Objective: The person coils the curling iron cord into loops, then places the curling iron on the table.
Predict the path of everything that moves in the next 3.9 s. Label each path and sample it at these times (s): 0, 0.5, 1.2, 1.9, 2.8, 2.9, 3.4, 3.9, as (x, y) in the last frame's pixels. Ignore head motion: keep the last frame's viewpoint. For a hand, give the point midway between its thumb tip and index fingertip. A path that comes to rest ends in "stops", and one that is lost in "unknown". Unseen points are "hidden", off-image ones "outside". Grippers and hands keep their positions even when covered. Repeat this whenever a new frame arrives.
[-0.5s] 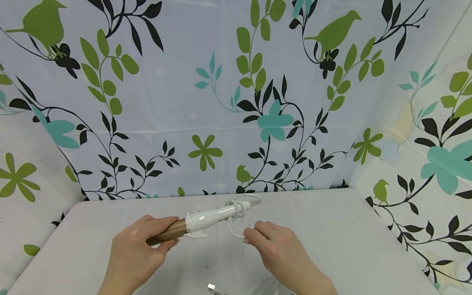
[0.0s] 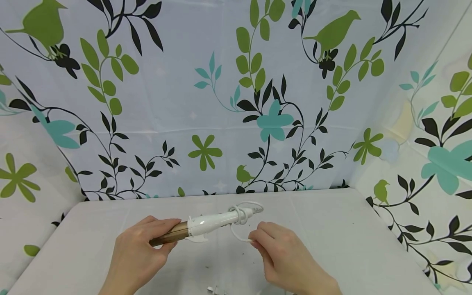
white and gold curling iron with cord: (206, 224) (205, 224) (207, 226) (210, 231) (209, 238) (209, 239) (213, 245) (216, 251)
left hand: (174, 231) (171, 232) (173, 233) (175, 236) (173, 243) (174, 244) (179, 248) (185, 251)
right hand: (248, 241) (251, 234) (254, 234) (258, 229) (256, 211) (256, 210) (247, 214) (238, 220)

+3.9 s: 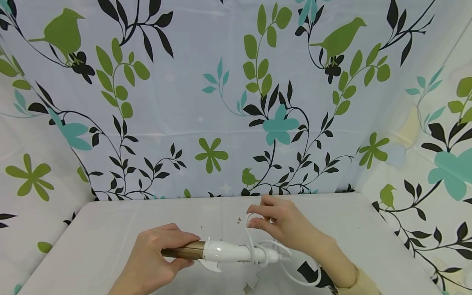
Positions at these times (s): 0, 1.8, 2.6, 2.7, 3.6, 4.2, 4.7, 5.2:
white and gold curling iron with cord: (223, 252) (225, 238) (214, 225) (213, 225) (210, 222) (216, 222) stops
left hand: (192, 251) (197, 241) (185, 232) (185, 232) (182, 229) (188, 229) stops
right hand: (244, 222) (243, 233) (235, 239) (235, 240) (231, 241) (231, 245) (238, 250) (239, 247)

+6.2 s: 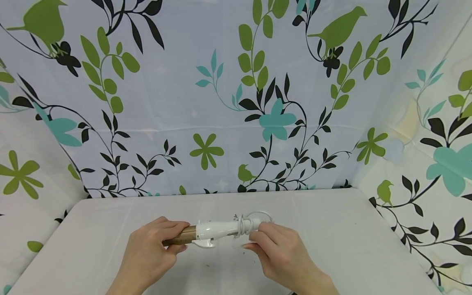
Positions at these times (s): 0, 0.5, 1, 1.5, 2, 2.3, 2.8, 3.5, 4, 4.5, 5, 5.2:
white and gold curling iron with cord: (215, 229) (215, 231) (216, 236) (212, 236) (215, 233) (216, 236) (214, 238) (215, 242) (217, 239) (218, 238) stops
right hand: (244, 242) (251, 239) (250, 233) (251, 234) (235, 238) (241, 228) (246, 222) (245, 210) (248, 212) (248, 218) (236, 225) (234, 227)

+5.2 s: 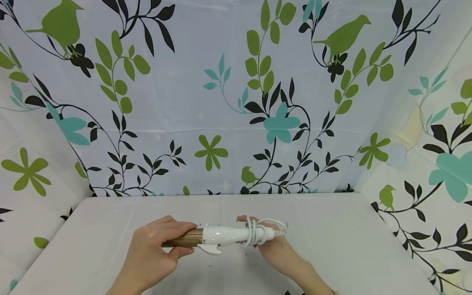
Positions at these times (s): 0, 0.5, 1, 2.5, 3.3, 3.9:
white and gold curling iron with cord: (222, 235) (220, 234) (218, 232) (216, 226) (220, 228) (221, 229)
right hand: (238, 227) (235, 229) (233, 250) (239, 266) (245, 264) (239, 253)

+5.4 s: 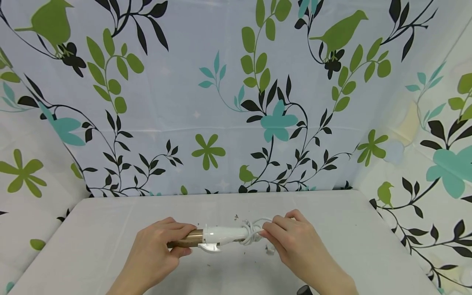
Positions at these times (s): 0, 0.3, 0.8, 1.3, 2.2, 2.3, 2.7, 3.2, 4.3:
white and gold curling iron with cord: (221, 234) (221, 237) (223, 237) (224, 245) (227, 250) (227, 248) (225, 242) (223, 234) (221, 229)
left hand: (191, 240) (191, 241) (192, 241) (192, 245) (197, 249) (196, 248) (195, 245) (192, 239) (190, 236)
right hand: (259, 233) (266, 233) (267, 224) (260, 226) (252, 227) stops

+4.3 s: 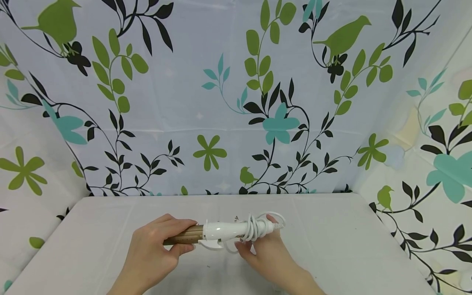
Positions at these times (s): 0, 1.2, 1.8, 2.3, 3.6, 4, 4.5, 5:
white and gold curling iron with cord: (222, 230) (215, 225) (212, 219) (215, 223) (216, 233) (218, 233) (222, 238) (224, 242)
left hand: (192, 236) (186, 232) (184, 229) (185, 231) (185, 237) (187, 238) (191, 242) (195, 244)
right hand: (235, 239) (245, 260) (240, 261) (239, 269) (246, 248) (248, 245) (252, 245) (254, 239)

